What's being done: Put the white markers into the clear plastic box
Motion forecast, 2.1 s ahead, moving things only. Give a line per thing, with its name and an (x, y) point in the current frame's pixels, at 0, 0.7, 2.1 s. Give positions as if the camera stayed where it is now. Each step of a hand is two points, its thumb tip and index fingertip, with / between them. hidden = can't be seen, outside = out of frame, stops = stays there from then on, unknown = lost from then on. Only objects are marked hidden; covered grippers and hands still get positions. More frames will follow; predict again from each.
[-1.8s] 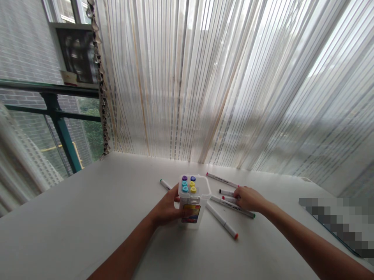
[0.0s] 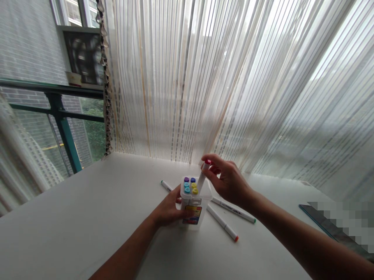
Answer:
white marker with red caps: (202, 178) (200, 192) hidden
right hand: (205, 170)/(201, 163) (200, 180)/(200, 182) (199, 190)/(195, 194)

